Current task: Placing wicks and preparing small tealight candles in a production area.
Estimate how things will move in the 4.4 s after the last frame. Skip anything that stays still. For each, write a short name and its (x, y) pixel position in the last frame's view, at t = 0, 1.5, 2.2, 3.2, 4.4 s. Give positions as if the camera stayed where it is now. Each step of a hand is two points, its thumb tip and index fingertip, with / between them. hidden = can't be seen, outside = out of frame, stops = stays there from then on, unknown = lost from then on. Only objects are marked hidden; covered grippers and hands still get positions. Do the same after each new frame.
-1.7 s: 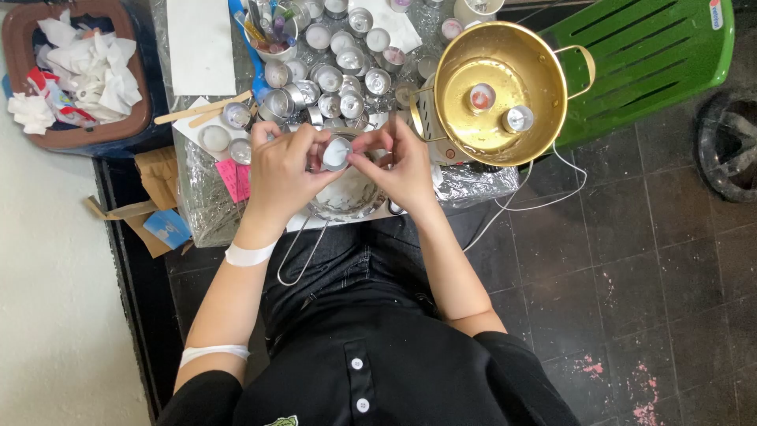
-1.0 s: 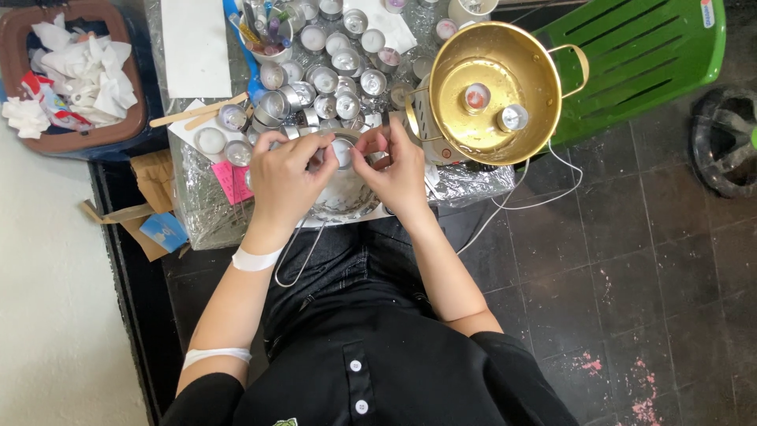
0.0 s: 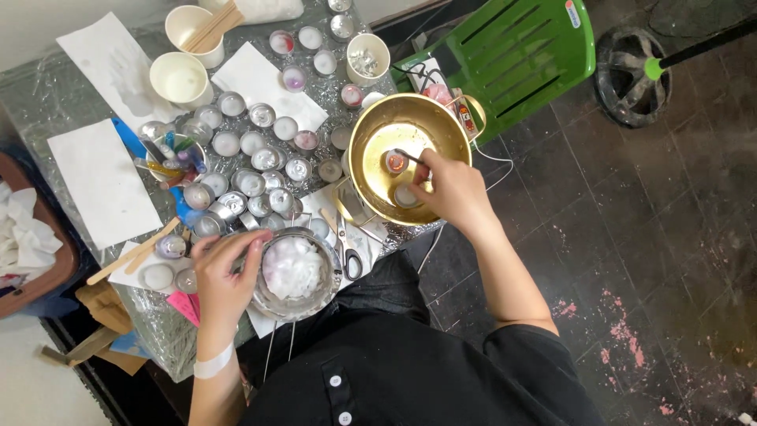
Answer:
thin metal pick with dark handle: (408, 156) (303, 9) (398, 89) (411, 93) hidden
white tealight in metal cup: (406, 195) (412, 181) stops
purple tealight in metal cup: (293, 78) (287, 72) hidden hidden (375, 144)
white tealight in metal cup: (325, 63) (319, 38) hidden hidden (419, 134)
pink tealight in metal cup: (351, 95) (351, 95) (351, 95) (351, 95) (386, 101)
left hand: (261, 241)/(265, 234) (299, 92)/(288, 80) (387, 161)/(381, 141) (370, 138)/(371, 137) (382, 113)/(374, 102)
right hand: (412, 187)/(424, 175) (326, 46)/(328, 31) (407, 141)/(404, 111) (415, 132)/(421, 118) (414, 105)/(432, 99)

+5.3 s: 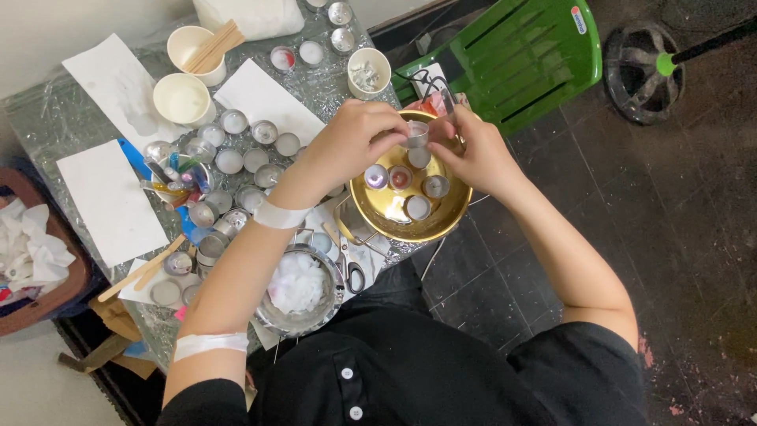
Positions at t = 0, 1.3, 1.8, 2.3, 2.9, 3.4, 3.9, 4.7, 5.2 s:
thin metal pick with dark handle: (448, 103) (455, 100) (454, 120) (436, 99) hidden hidden hidden (573, 136) (524, 188)
pink tealight in metal cup: (415, 133) (397, 156) stops
red and white tealight in metal cup: (283, 58) (283, 58) (302, 79) (324, 102) hidden hidden (399, 212) (388, 212) (388, 212)
white tealight in metal cup: (311, 52) (311, 52) (320, 67) (338, 67) (420, 185) (429, 207) (421, 231) (411, 227) (411, 227)
left hand: (405, 141)/(405, 134) (383, 105)/(379, 98) (328, 86)/(313, 57) (337, 73)/(350, 78) (404, 212)/(401, 169) (409, 224)/(417, 173) (386, 201)/(388, 190) (226, 244)/(217, 231) (315, 170)/(311, 163)
right hand: (429, 147)/(447, 135) (438, 135)/(456, 132) (438, 148)/(461, 147) (408, 141)/(410, 114) (432, 200)/(458, 186) (442, 218)/(470, 213) (427, 242)/(433, 228) (540, 149)/(545, 169) (496, 191)/(519, 210)

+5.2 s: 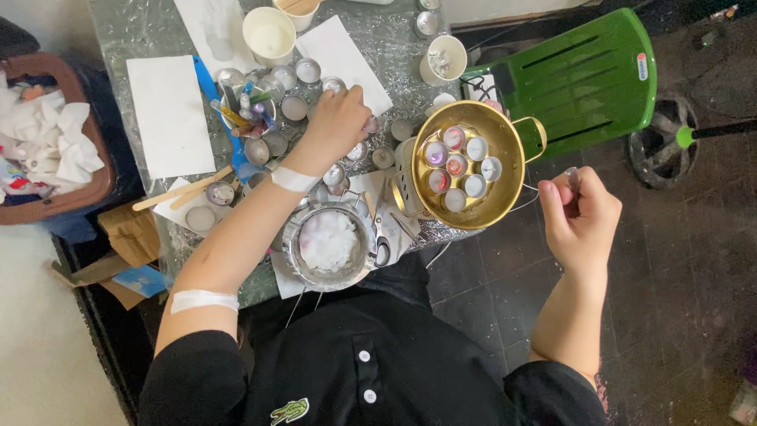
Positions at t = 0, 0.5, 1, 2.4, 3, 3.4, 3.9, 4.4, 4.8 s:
thin metal pick with dark handle: (572, 180) (539, 183) (536, 187) (524, 187) (524, 187) (522, 186) (523, 196) (405, 188) (329, 172)
mauve-stained tealight in metal cup: (368, 124) (364, 109) (376, 86) (389, 88) stops
silver tealight cup with white wax: (355, 150) (355, 150) (355, 150) hidden (381, 85) (364, 123) (341, 96) stops
silver tealight cup: hidden hidden hidden hidden hidden hidden hidden (348, 165) (310, 160)
left hand: (365, 134)/(364, 127) (361, 119)/(359, 109) (379, 101)/(373, 87) (392, 124)/(397, 106) (383, 94)/(395, 91) (366, 109)/(366, 104) (348, 140)/(349, 140) (352, 163)/(364, 154) (311, 149)/(303, 142)
right hand: (545, 178)/(562, 200) (518, 183)/(537, 202) (515, 191)/(537, 207) (503, 192)/(524, 205) (502, 189)/(520, 202) (501, 190)/(522, 203) (502, 199)/(522, 215) (406, 196)/(418, 185) (321, 181)/(329, 165)

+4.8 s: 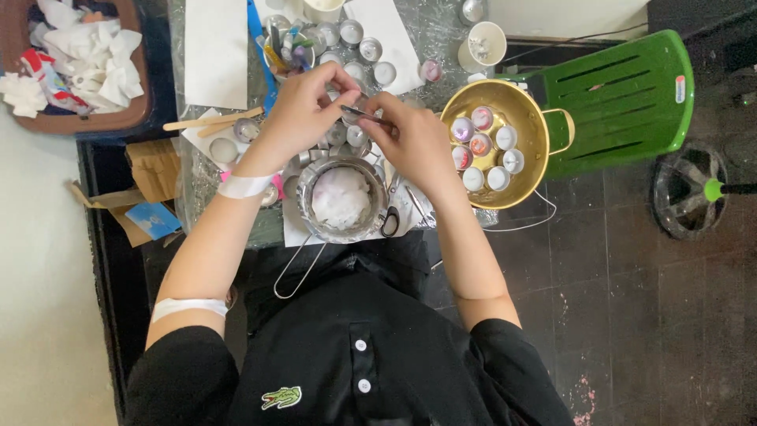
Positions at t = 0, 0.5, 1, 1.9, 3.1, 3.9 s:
thin metal pick with dark handle: (369, 117) (362, 105) (323, 117) (338, 115) (421, 139) hidden
silver tealight cup: hidden (281, 127) (276, 117) (241, 126) hidden hidden
left hand: (355, 98)/(349, 90) (293, 141)/(286, 115) (272, 118)/(265, 102) (256, 130)/(247, 107) (304, 138)/(301, 121) (312, 127)/(317, 118)
right hand: (361, 124)/(370, 112) (372, 112)/(380, 111) (322, 127)/(324, 112) (340, 131)/(351, 123) (408, 141)/(389, 134) (432, 145)/(412, 136)

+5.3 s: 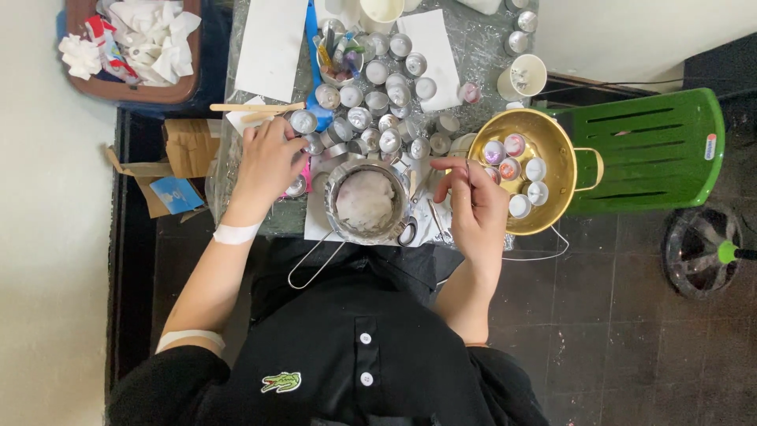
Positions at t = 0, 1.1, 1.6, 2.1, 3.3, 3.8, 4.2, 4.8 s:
thin metal pick with dark handle: (467, 168) (457, 167) (418, 162) (461, 189) (407, 200) (406, 221) (420, 209) (411, 203)
silver tealight cup with wax residue: hidden hidden (325, 145) (374, 176) (380, 168) (382, 172) (388, 182) (385, 185)
left hand: (306, 157)/(307, 143) (279, 165)/(277, 155) (335, 165)/(313, 125) (375, 187)/(385, 159) (363, 160)/(393, 153) (365, 167)/(394, 156) (369, 173)/(399, 162) (368, 174)/(399, 169)
right hand: (457, 171)/(438, 163) (449, 169)/(430, 163) (403, 165)/(385, 162) (460, 176)/(426, 175) (407, 205)/(412, 202) (391, 210)/(403, 208) (404, 213)/(414, 206) (412, 223)/(417, 210)

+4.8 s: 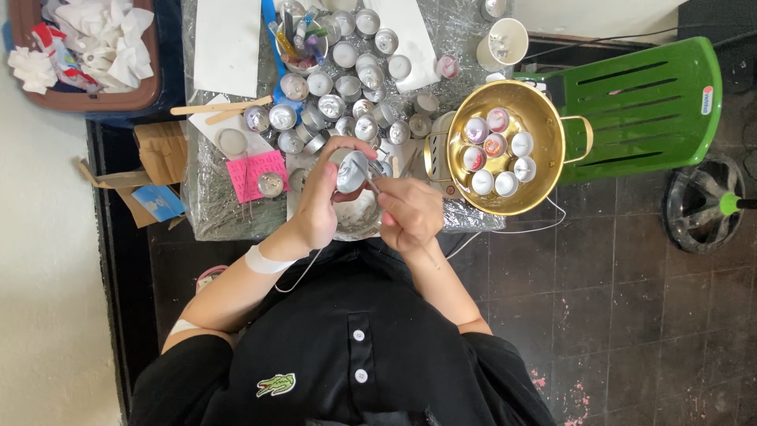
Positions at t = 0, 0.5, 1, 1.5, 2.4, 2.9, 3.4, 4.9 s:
thin metal pick with dark handle: (378, 187) (414, 198) (421, 192) (426, 188) (414, 163) hidden hidden (346, 136)
silver tealight cup with wax residue: (350, 170) (351, 181) (349, 186) (351, 189) (362, 169) (364, 144) (361, 135) (298, 147)
left hand: (329, 161)/(366, 153) (329, 165)/(365, 163) (328, 170)/(366, 173) (328, 173)/(371, 180) (338, 154)/(387, 123) (355, 153)/(357, 130) (355, 126)/(350, 124) (309, 169)/(284, 150)
right hand: (380, 209)/(386, 194) (401, 195)/(397, 182) (415, 190)/(400, 182) (429, 185)/(409, 181) (368, 166)/(404, 179) (379, 140)/(407, 154) (369, 143)/(390, 150) (315, 149)/(341, 153)

